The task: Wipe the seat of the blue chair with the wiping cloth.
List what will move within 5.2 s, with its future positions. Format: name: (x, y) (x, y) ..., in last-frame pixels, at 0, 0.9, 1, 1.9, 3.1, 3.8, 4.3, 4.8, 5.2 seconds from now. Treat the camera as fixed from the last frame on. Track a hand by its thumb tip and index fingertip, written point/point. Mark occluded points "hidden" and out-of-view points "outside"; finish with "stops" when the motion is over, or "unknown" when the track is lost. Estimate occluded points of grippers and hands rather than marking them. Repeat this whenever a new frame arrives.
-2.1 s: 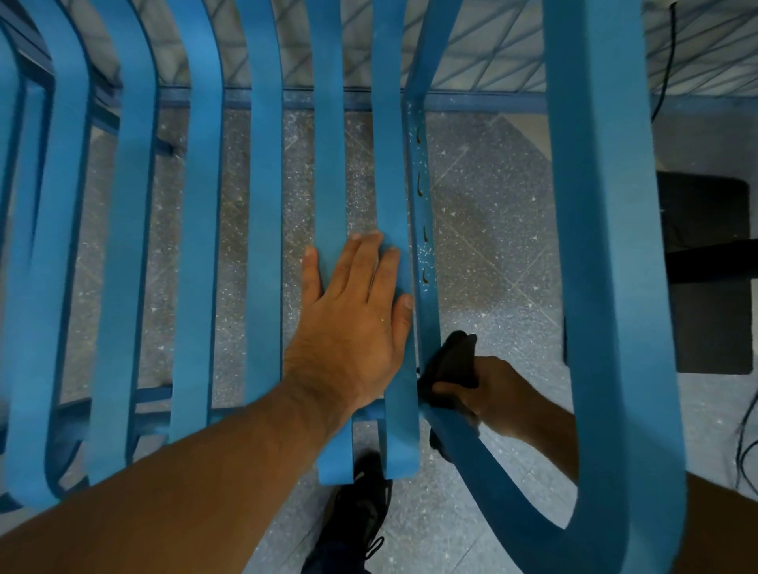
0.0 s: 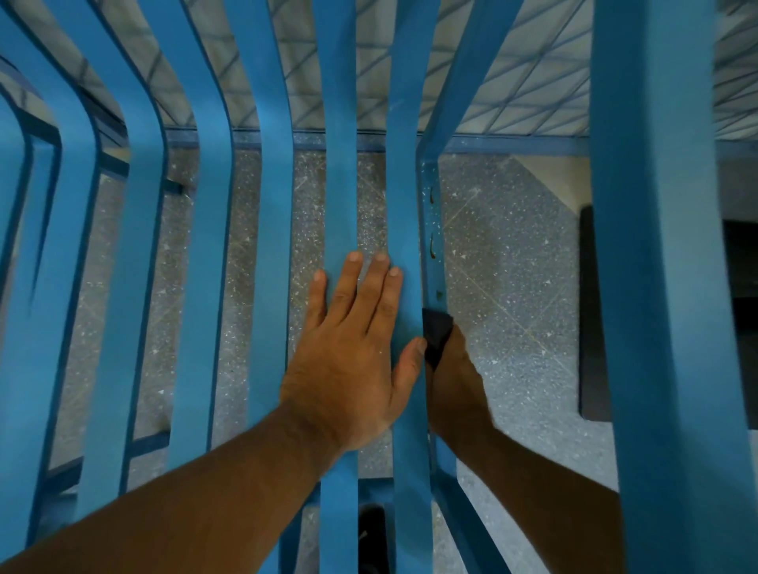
dark gray wiping cloth: (437, 333) (441, 273) (437, 285) (430, 252) (441, 175) (433, 172) (432, 187) (429, 223) (429, 185)
left hand: (415, 336)/(390, 267) (418, 337)/(394, 269) (418, 340)/(393, 271) (407, 275)/(387, 204) stops
right hand: (417, 341)/(431, 327) (421, 273)/(430, 301) (415, 310)/(435, 294) (418, 263)/(442, 233) (434, 163)/(422, 189) (411, 163)/(426, 179) (412, 181)/(423, 198) (392, 254)/(430, 214) (413, 184)/(417, 200)

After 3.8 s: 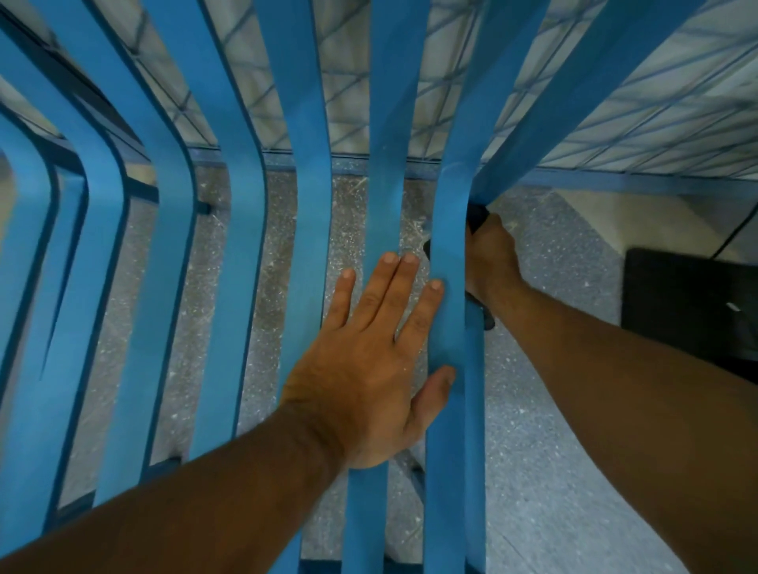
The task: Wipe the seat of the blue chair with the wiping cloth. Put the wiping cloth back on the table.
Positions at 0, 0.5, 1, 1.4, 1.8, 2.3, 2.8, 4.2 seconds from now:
dark gray wiping cloth: (476, 220) (475, 241) (470, 279) (475, 244) (474, 423) outside hidden hidden
left hand: (446, 364)/(429, 277) (444, 365)/(427, 280) (445, 365)/(426, 278) (446, 364)/(426, 276) (447, 366)/(431, 274) (447, 405)/(423, 318) unknown
right hand: (454, 211)/(466, 224) (456, 237)/(463, 248) (427, 311)/(471, 267) (460, 248)/(458, 254) (454, 422)/(456, 408) (479, 519)/(501, 546) unknown

